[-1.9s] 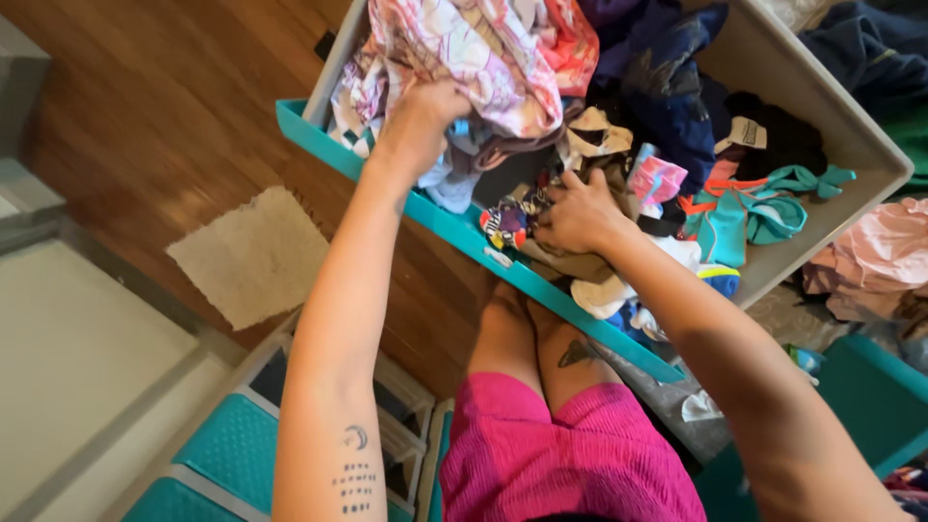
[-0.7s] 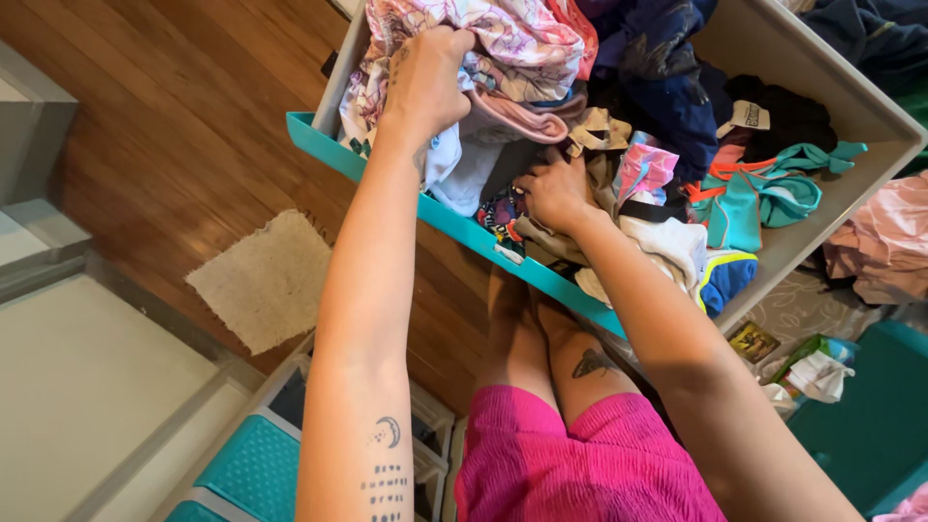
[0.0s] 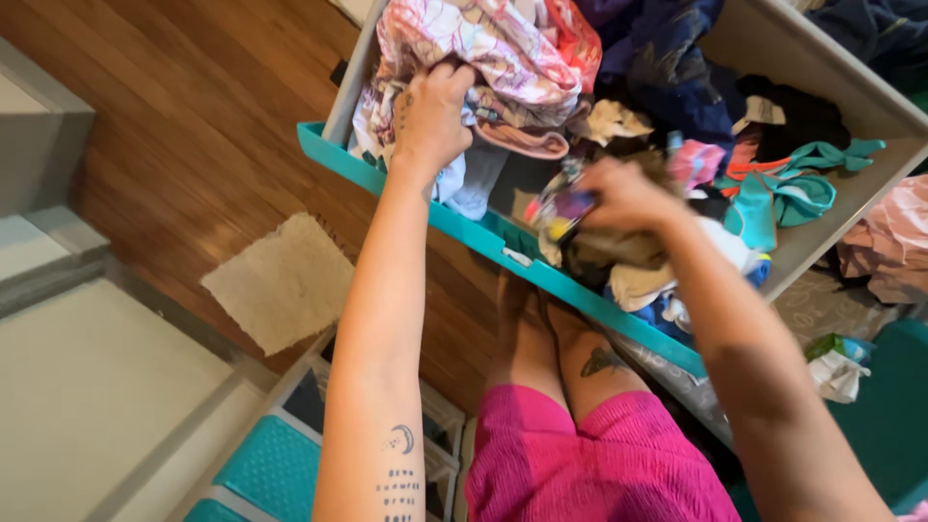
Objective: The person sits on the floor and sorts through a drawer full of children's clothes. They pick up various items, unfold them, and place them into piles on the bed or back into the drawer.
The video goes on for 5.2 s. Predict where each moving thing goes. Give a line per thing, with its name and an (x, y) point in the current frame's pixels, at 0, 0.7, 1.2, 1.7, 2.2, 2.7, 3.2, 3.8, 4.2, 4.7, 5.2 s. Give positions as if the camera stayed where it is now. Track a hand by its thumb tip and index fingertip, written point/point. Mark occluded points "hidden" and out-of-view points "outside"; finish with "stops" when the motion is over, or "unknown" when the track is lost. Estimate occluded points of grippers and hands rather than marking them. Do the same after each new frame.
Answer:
white and pink floral garment: (486, 55) (486, 65) (484, 79) (476, 60) stops
colorful cartoon print garment: (563, 203) (611, 173) (620, 163) (631, 165) (619, 160) (619, 160) hidden hidden hidden hidden hidden
olive brown garment: (616, 244) (664, 227) (662, 228) (651, 230) (610, 230) (618, 224) (556, 191) (648, 213) (648, 213) (648, 213) hidden
white and blue clothes bundle with neon trim: (696, 268) (696, 268) (696, 268) (696, 268) (696, 268) (720, 298) (645, 274) (643, 269) (684, 232) (712, 201) (514, 142)
left hand: (463, 118)/(471, 85) (467, 119)/(476, 86) (489, 146)/(486, 123) (556, 222)/(546, 211) (528, 176)/(517, 182) (639, 265)/(593, 183) (507, 166)/(508, 134) (569, 206)/(572, 147) (642, 214)/(679, 198) (625, 167)/(679, 127) (464, 143)/(475, 117)
right hand: (583, 223)/(577, 199) (634, 195)/(620, 172) (646, 192)/(637, 176) (650, 193)/(641, 170) (662, 231)/(662, 177) (585, 295)/(617, 245) (625, 321)/(662, 235) (635, 284)/(647, 214) (666, 213)/(670, 166) (703, 308)/(702, 290) (579, 307)/(608, 287)

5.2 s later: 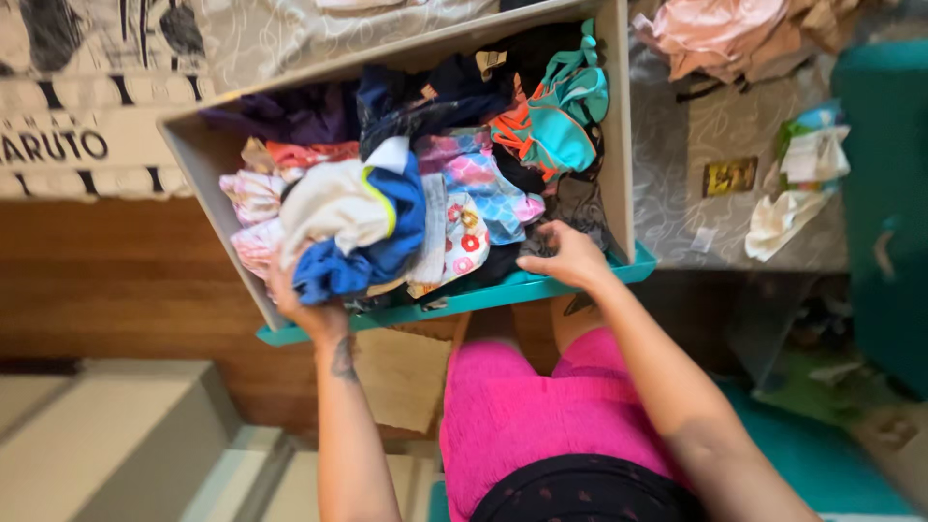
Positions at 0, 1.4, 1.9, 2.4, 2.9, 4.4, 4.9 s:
blue briefs with orange trim: hidden hidden hidden (603, 168) (603, 168) (592, 160) (567, 184)
white and blue clothes bundle with neon trim: (355, 225) (432, 212) stops
turquoise swimsuit with orange trim: (554, 128) (508, 95) (526, 92) (527, 90) (535, 97) (510, 117) (504, 119)
dark navy patterned garment: hidden (593, 159) (584, 160) (553, 166) (560, 166) (568, 182) (598, 166)
left hand: (321, 258)/(309, 243) (587, 163)/(585, 119) (572, 161)/(569, 119) (559, 160)/(564, 120) (562, 162)/(564, 125) (571, 182)/(564, 153) (572, 176)/(562, 149)
right hand: (526, 264)/(547, 227) (517, 187)/(551, 166) (566, 198)/(595, 175) (530, 223)/(566, 199) (540, 225)/(563, 205) (589, 185)/(604, 174) (567, 221)/(596, 199)

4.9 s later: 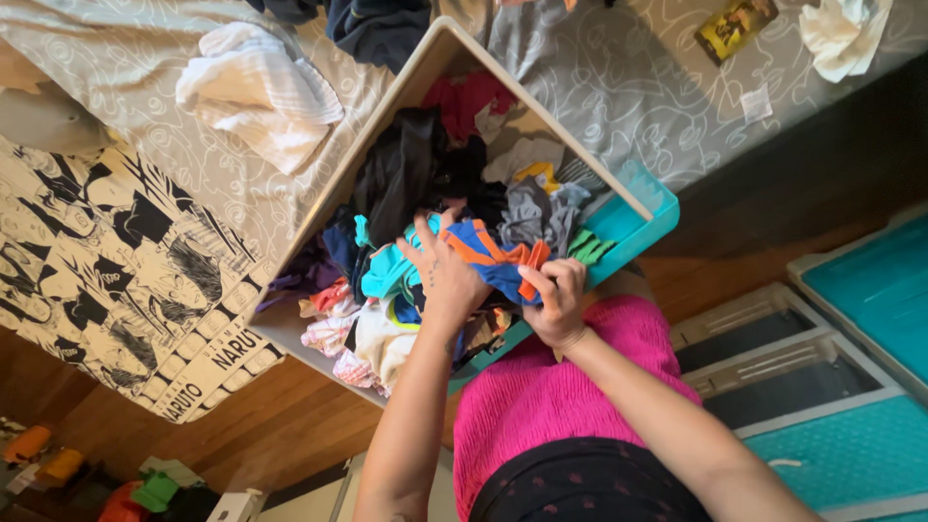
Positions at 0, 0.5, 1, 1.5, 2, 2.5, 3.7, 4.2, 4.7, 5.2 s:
blue briefs with orange trim: (496, 261) (569, 240) (557, 287) (506, 320) (577, 291) (536, 199) (535, 267) (544, 251) (552, 296) (556, 289)
turquoise swimsuit with orange trim: (394, 264) (407, 249) (451, 176) stops
dark navy patterned garment: (493, 252) (502, 227) (507, 160) stops
left hand: (498, 248)/(476, 228) (508, 245)/(506, 213) (490, 292)/(459, 276) (464, 363)/(458, 331) (524, 310)/(522, 283) (476, 206)/(476, 195) (416, 275)/(499, 244) (423, 268)/(429, 246) (674, 405)/(664, 364) (483, 287)/(492, 258)
right hand: (521, 287)/(523, 270) (571, 280)/(562, 249) (618, 304)/(640, 317) (569, 319)/(564, 255) (609, 339)/(564, 254) (623, 148)/(620, 114) (596, 232)/(576, 215) (657, 205)/(642, 212) (562, 312)/(529, 304) (655, 281)/(552, 251)

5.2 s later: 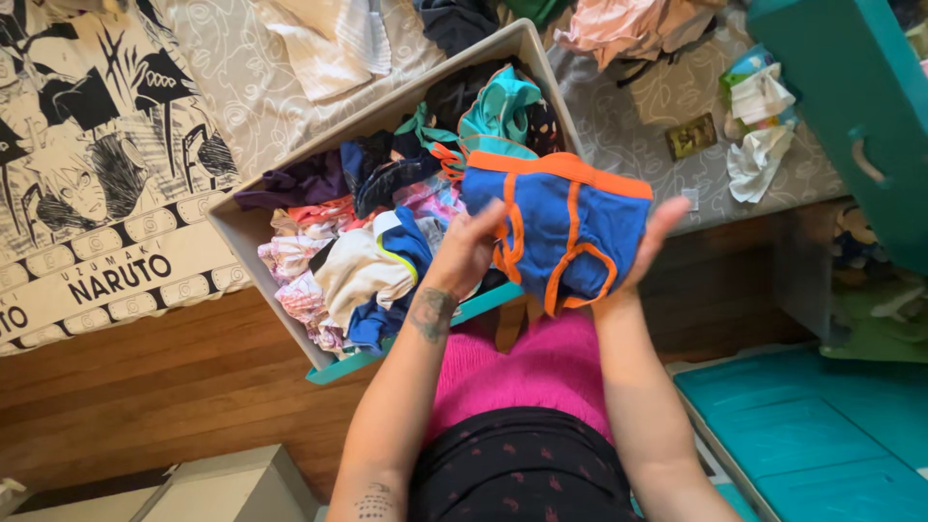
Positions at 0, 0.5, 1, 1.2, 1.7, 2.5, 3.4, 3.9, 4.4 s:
blue briefs with orange trim: (558, 228) (561, 214) (570, 196) (570, 179) (572, 175) (606, 227) outside hidden hidden
left hand: (498, 206)/(509, 191) (473, 194)/(470, 171) (475, 187)/(466, 162) (484, 187)/(463, 160) (532, 181)/(507, 170) (524, 204)/(535, 191) outside/(825, 501) unknown
right hand: (662, 204)/(585, 168) (644, 187)/(636, 179) (654, 169)/(645, 163) (618, 158)/(623, 145) (600, 165)/(608, 154) (635, 227)/(633, 206) outside (681, 114)/(683, 104) (703, 168)/(697, 160)

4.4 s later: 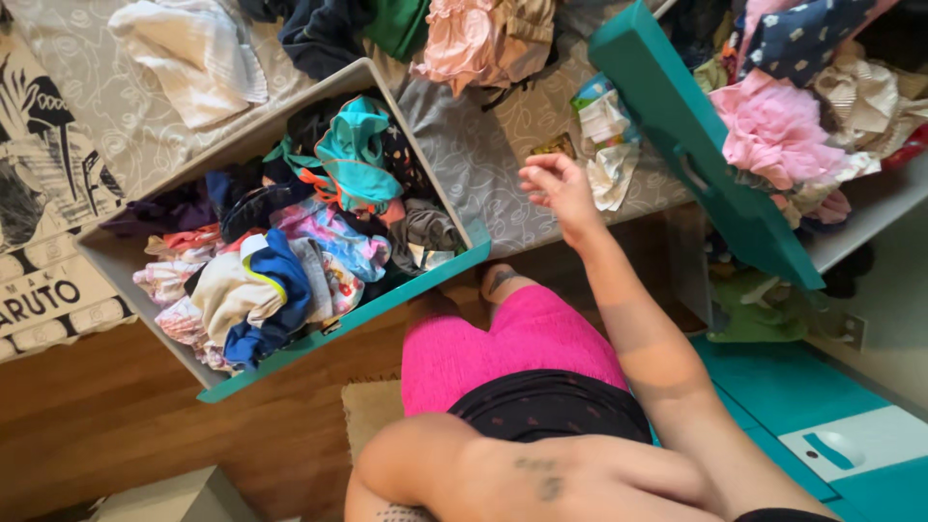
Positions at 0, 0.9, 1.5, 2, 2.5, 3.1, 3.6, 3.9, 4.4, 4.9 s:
light pink garment: (773, 128) (773, 128) (710, 134) outside (901, 148) outside outside (908, 128) outside outside
small denim shorts: hidden hidden hidden (786, 115) (792, 112) (870, 158) (826, 91) (829, 106) (844, 93) (917, 45)
cream floral garment: hidden hidden (795, 172) (795, 172) (795, 172) (795, 172) (795, 172) (795, 172) (790, 172) (780, 194)
bright pink garment: hidden hidden hidden hidden hidden (784, 144) hidden hidden hidden (882, 28)
left hand: outside (524, 251)/(514, 233) (715, 190)/(710, 160) (753, 134)/(720, 135) (794, 139)/(749, 140) (869, 206)/(874, 193) (804, 102)/(769, 91) (820, 138)/(775, 107) (817, 114)/(797, 97) (886, 71)/(874, 54)
right hand: (532, 169)/(530, 162) (591, 243)/(599, 225) (751, 154)/(769, 108) outside outside outside outside (848, 159)/(912, 132) (785, 176)/(830, 158) (818, 219)/(839, 217)

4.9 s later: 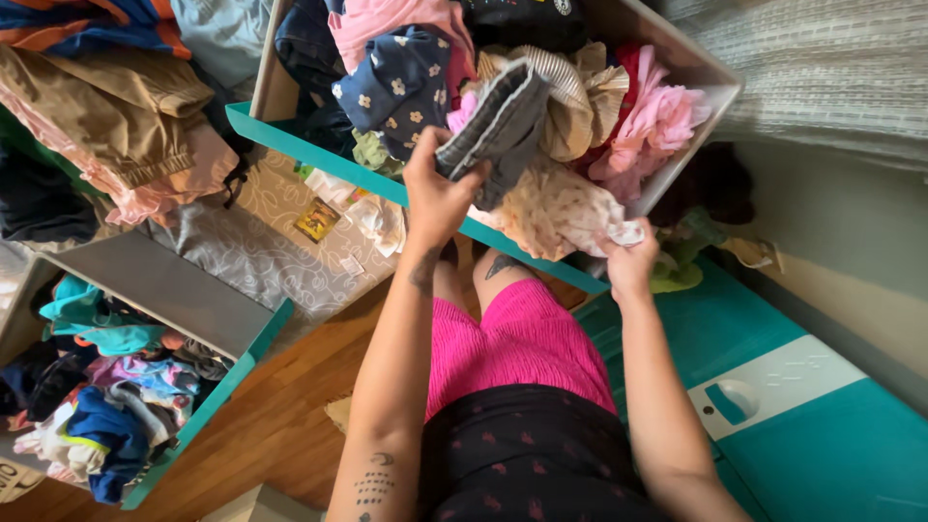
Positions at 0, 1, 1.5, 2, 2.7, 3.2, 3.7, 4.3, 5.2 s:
small denim shorts: (497, 128) (495, 190) hidden hidden hidden hidden hidden hidden hidden
cream floral garment: (558, 213) (639, 217) hidden hidden hidden hidden hidden hidden hidden
bright pink garment: (464, 113) (545, 208) (542, 198) (543, 180) (517, 199) stops
beige striped ruffled garment: (568, 99) (568, 99) (568, 99) (568, 99) (575, 128) (633, 189) (650, 141) (648, 117) (663, 124)
navy garment with white flowers: (396, 87) (396, 87) (396, 87) (396, 87) (396, 87) (396, 87) (365, 64) hidden hidden
pink ribbed top: (399, 17) (399, 17) (399, 17) (399, 17) (399, 17) (399, 17) (397, 16) (334, 71) (375, 154)
red printed garment: (457, 129) (457, 129) (457, 129) (457, 129) (457, 129) (457, 129) (453, 123) (410, 147) (586, 177)
left hand: (484, 161)/(458, 152) (564, 276)/(568, 260) (525, 215)/(519, 183) (520, 205)/(517, 171) (484, 175)/(498, 174) (633, 224)/(643, 216) (452, 99)/(399, 38) (351, 141)/(316, 106) (389, 240)/(366, 202)
right hand: (596, 235)/(615, 229) (578, 243)/(592, 202) (560, 219)/(581, 156) (562, 209)/(584, 138) (595, 191)/(595, 155) (623, 232)/(658, 181) (646, 170)/(673, 122) (624, 126)/(674, 65) (571, 229)/(573, 199)

